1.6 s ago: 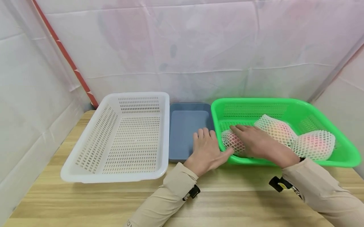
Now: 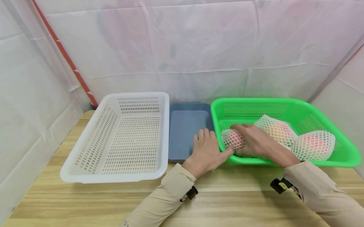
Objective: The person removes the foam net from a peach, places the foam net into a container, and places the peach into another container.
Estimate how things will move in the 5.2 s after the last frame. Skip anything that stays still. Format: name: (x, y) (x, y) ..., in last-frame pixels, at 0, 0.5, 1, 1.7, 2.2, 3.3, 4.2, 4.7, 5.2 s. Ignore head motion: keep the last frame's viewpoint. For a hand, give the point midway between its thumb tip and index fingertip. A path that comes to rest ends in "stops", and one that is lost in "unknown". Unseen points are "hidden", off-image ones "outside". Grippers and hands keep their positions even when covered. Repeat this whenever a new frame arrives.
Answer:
pink peach: (237, 140) (236, 139) (237, 137) (237, 134) (238, 132) (223, 150) (203, 183) stops
white foam net: (234, 140) (234, 139) (235, 137) (235, 134) (235, 132) (220, 148) (200, 183) (205, 181) (205, 181)
left hand: (229, 146) (229, 147) (230, 147) (231, 147) (225, 153) (200, 162) (184, 186) stops
right hand: (241, 140) (241, 139) (242, 137) (241, 134) (242, 133) (227, 153) (207, 187) (222, 181) (223, 181)

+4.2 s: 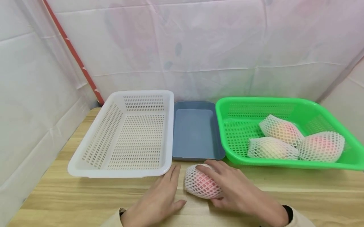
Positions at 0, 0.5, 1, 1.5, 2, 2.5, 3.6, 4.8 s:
pink peach: (206, 182) (207, 179) (207, 179) (205, 180) (213, 167) (212, 136) (207, 135) (204, 135)
white foam net: (204, 182) (208, 179) (208, 179) (204, 180) (210, 167) (210, 137) (207, 137) (206, 136)
left hand: (187, 184) (187, 185) (187, 184) (189, 187) (193, 194) (184, 142) (196, 144) (188, 142)
right hand: (210, 186) (225, 181) (226, 180) (213, 181) (221, 168) (219, 139) (214, 136) (213, 137)

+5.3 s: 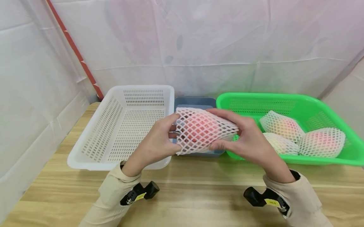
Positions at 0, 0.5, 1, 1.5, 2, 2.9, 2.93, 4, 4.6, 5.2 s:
pink peach: (201, 129) (201, 130) (199, 131) (196, 132) (193, 132) (186, 127) (186, 127) (171, 119) (164, 114) (161, 112)
white foam net: (205, 130) (205, 130) (206, 131) (202, 131) (202, 131) (198, 126) (198, 126) (200, 121) (200, 120) (195, 119)
left hand: (186, 137) (190, 137) (196, 139) (197, 141) (197, 139) (184, 130) (185, 128) (181, 109) (172, 103) (168, 102)
right hand: (215, 130) (217, 127) (220, 126) (215, 130) (214, 129) (221, 124) (222, 123) (224, 119) (223, 119) (219, 124)

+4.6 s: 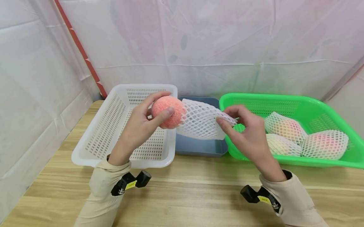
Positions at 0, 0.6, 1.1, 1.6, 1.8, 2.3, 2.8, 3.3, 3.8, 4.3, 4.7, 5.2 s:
pink peach: (168, 112) (165, 110) (162, 109) (158, 109) (157, 109) (151, 108) (143, 106) (141, 112) (144, 110) (144, 106) (144, 102) (148, 101)
white foam net: (204, 120) (198, 118) (196, 126) (193, 131) (194, 131) (192, 128) (198, 130) stops
left hand: (177, 102) (173, 101) (169, 99) (165, 99) (164, 99) (159, 98) (150, 96) (151, 102) (154, 100) (155, 97) (156, 93) (160, 93)
right hand: (227, 119) (223, 124) (211, 136) (201, 149) (202, 149) (192, 141) (180, 139) (181, 136) stops

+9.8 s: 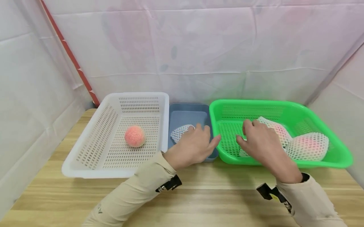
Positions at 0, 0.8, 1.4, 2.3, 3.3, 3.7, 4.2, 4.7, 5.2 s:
yellowish peach in foam net: (246, 151) (246, 151) (257, 148) (256, 147) (251, 147) (248, 142) (246, 136) (245, 131) (243, 130)
left hand: (218, 137) (224, 146) (224, 147) (223, 146) (223, 147) (223, 147) (223, 146) (223, 145) (222, 141)
right hand: (249, 137) (264, 143) (263, 144) (267, 147) (255, 148) (252, 144) (252, 135) (250, 128) (249, 128)

